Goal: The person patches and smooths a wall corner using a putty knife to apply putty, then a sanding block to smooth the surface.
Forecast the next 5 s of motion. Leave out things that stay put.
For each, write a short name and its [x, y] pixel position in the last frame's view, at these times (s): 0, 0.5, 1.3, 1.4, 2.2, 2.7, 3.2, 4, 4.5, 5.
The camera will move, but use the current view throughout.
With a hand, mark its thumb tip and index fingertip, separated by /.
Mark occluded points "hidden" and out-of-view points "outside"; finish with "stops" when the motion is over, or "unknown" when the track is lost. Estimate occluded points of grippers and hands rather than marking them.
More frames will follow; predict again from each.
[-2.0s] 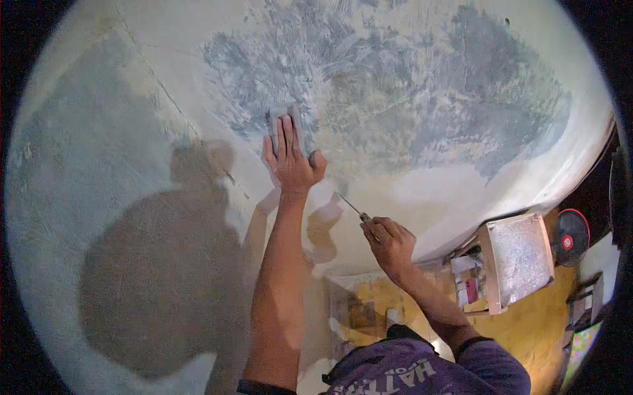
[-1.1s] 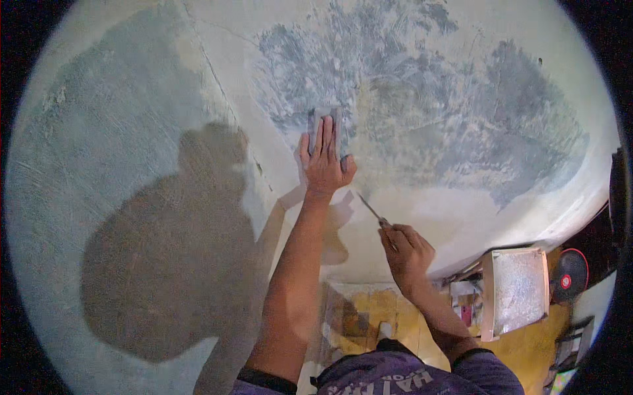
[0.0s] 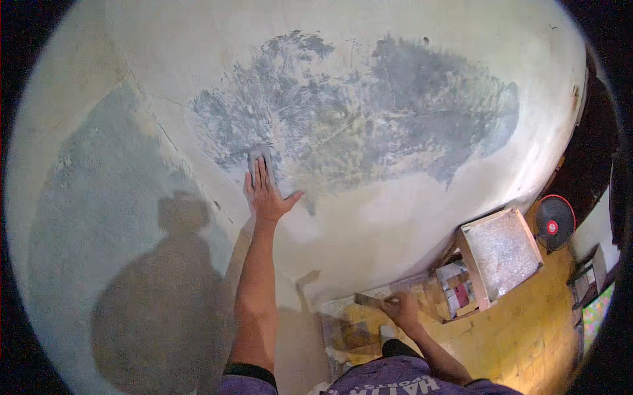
putty knife with patterned handle: [378, 302] [429, 342] [386, 290] [391, 267] [321, 224] [323, 232] [321, 232] [319, 239] [325, 241] [331, 239]
gray sanding block: [260, 166] [347, 343] [340, 374] [348, 365] [343, 366] [346, 366] [347, 363] [344, 366] [346, 368] [347, 363]
left hand: [299, 190]/[263, 162] [364, 328]/[349, 316] [340, 367]/[322, 365] [345, 353]/[325, 353] [360, 377]/[341, 378] [367, 374]/[359, 380] [364, 369]/[355, 370] [356, 373]/[341, 369] [360, 383]/[348, 381] [358, 373]/[343, 374]
right hand: [381, 305]/[389, 302] [443, 348]/[451, 345] [388, 269]/[385, 272] [385, 252]/[385, 256] [331, 233]/[325, 236] [334, 259]/[333, 248] [336, 269]/[327, 252] [338, 270]/[314, 256] [346, 268]/[324, 258] [354, 269]/[333, 259]

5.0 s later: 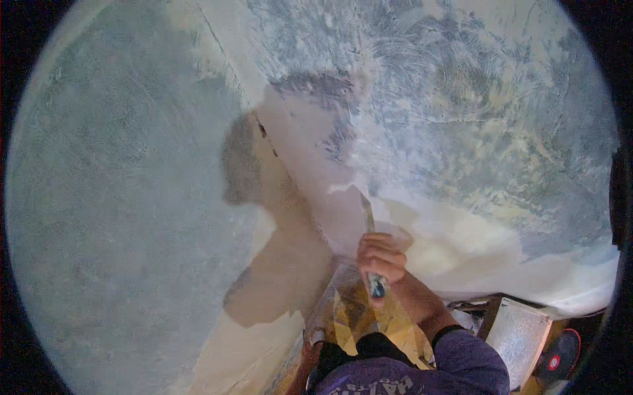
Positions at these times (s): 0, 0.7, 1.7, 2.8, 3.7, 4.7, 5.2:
putty knife with patterned handle: [372, 243] [357, 294] [378, 290] [385, 228] [382, 225] [370, 219] [377, 215]
gray sanding block: [316, 337] [305, 328] [299, 315] [303, 305] [307, 303] [305, 296] [306, 302]
left hand: [317, 353]/[305, 343] [312, 337]/[304, 332] [305, 328]/[302, 305] [306, 322]/[300, 310] [311, 317]/[306, 308] [307, 313]/[304, 298] [311, 317]/[307, 303]
right hand: [370, 296]/[360, 264] [347, 304]/[353, 290] [376, 305]/[386, 293] [387, 241]/[395, 231] [377, 244]/[385, 232] [372, 231]/[384, 223] [380, 228]/[389, 217]

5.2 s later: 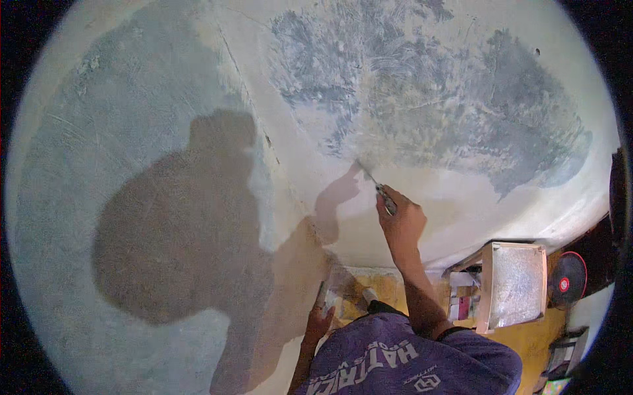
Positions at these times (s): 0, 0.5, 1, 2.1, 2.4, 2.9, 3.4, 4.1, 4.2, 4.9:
putty knife with patterned handle: [379, 189] [371, 216] [378, 210] [374, 196] [352, 245] [376, 223] [377, 190] [369, 198] [372, 202] [379, 189]
gray sanding block: [324, 298] [325, 298] [314, 300] [321, 303] [316, 309] [314, 309] [310, 313] [315, 308] stops
left hand: [334, 309]/[325, 299] [333, 310]/[324, 304] [326, 310]/[317, 305] [330, 315]/[318, 304] [328, 321]/[315, 309] [322, 322]/[312, 314] [321, 323]/[312, 318] [327, 320]/[317, 314] [327, 321]/[316, 315] [331, 325]/[319, 317]
right hand: [384, 197]/[388, 188] [371, 220]/[378, 214] [358, 213]/[368, 212] [361, 220]/[367, 206] [346, 251]/[351, 247] [362, 223]/[372, 216] [380, 199]/[380, 208] [383, 218]/[369, 213] [388, 225]/[372, 219] [377, 199]/[380, 202]

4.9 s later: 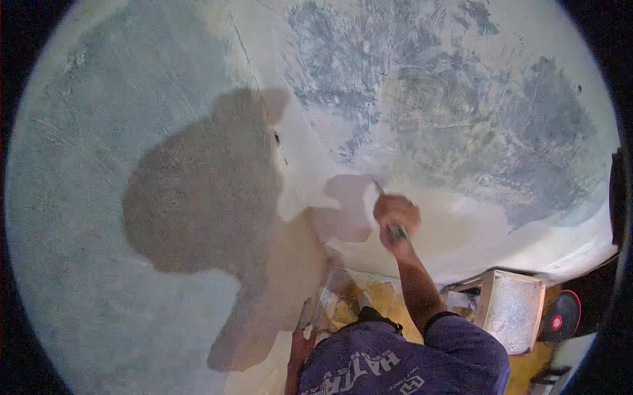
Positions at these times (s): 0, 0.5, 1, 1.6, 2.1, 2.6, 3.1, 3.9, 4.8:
putty knife with patterned handle: [388, 210] [385, 230] [390, 224] [389, 214] [383, 219] [385, 215] [377, 214] [383, 217] [385, 228]
gray sanding block: [308, 316] [299, 319] [296, 321] [300, 320] [296, 321] [293, 321] [294, 319] [296, 318] [304, 321]
left hand: [319, 331]/[309, 321] [310, 332]/[302, 324] [307, 331]/[299, 323] [310, 332]/[301, 326] [306, 334]/[298, 327] [304, 334]/[297, 330] [306, 333]/[298, 329] [307, 332]/[299, 326] [317, 335]/[304, 324]
right hand: [383, 222]/[386, 224] [372, 225]/[378, 233] [410, 259]/[389, 234] [397, 237]/[386, 227] [388, 248]/[383, 238] [390, 238]/[379, 230] [371, 225]/[373, 231] [377, 228]/[380, 228] [385, 253]/[379, 241]

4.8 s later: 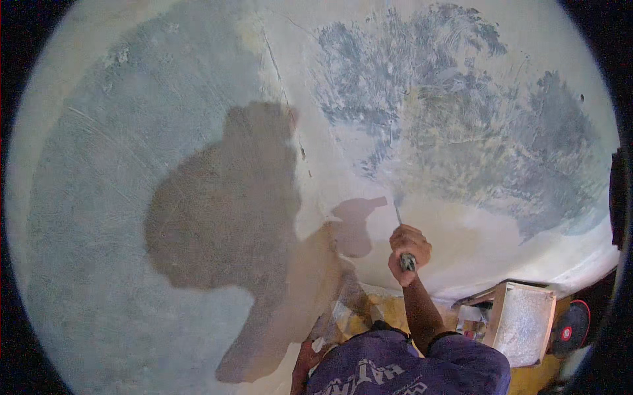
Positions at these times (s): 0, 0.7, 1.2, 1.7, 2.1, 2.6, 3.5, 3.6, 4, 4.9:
putty knife with patterned handle: [404, 238] [403, 229] [401, 228] [407, 223] [410, 231] [403, 227] [380, 262] [377, 273] [365, 309] [397, 313]
gray sanding block: [318, 331] [316, 333] [314, 334] [315, 334] [318, 334] [328, 327] [322, 331] [317, 332] [316, 331] [341, 316]
left hand: [331, 345]/[318, 333] [322, 345]/[314, 339] [320, 344]/[314, 337] [323, 344]/[315, 335] [325, 344]/[318, 331] [336, 334]/[329, 323] [330, 340]/[323, 332] [326, 341]/[320, 333] [323, 342]/[321, 339] [348, 333]/[340, 324]
right hand: [403, 261]/[397, 251] [406, 242]/[398, 238] [408, 245]/[397, 234] [411, 229]/[409, 228] [416, 245]/[408, 236] [402, 247]/[401, 247] [369, 262]/[376, 264] [371, 278]/[378, 279] [360, 316]/[370, 308] [404, 324]/[402, 322]

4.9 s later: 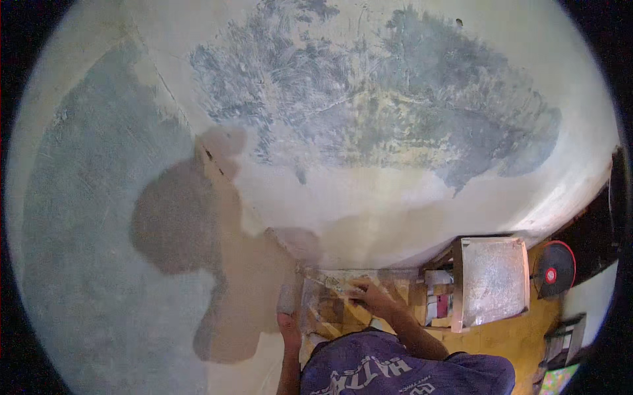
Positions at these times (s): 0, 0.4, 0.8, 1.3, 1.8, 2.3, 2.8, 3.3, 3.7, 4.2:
putty knife with patterned handle: [338, 285] [340, 303] [354, 268] [315, 242] [296, 200] [291, 195] [294, 240] [310, 263] [278, 196] [285, 255]
gray sanding block: [288, 297] [282, 313] [280, 294] [278, 286] [264, 279] [260, 275] [261, 276] [262, 277] [260, 309] [289, 362]
left hand: [297, 313]/[289, 306] [287, 319]/[282, 313] [284, 299]/[281, 292] [279, 295]/[275, 290] [268, 291]/[264, 286] [261, 284]/[262, 277] unknown
right hand: [348, 296]/[347, 294] [347, 314]/[347, 308] [357, 280]/[365, 267] [310, 248]/[308, 245] [305, 233]/[302, 226] [291, 224]/[292, 220] [290, 245]/[297, 247] [297, 267]/[307, 260] [252, 235]/[269, 218] [271, 274]/[285, 259]

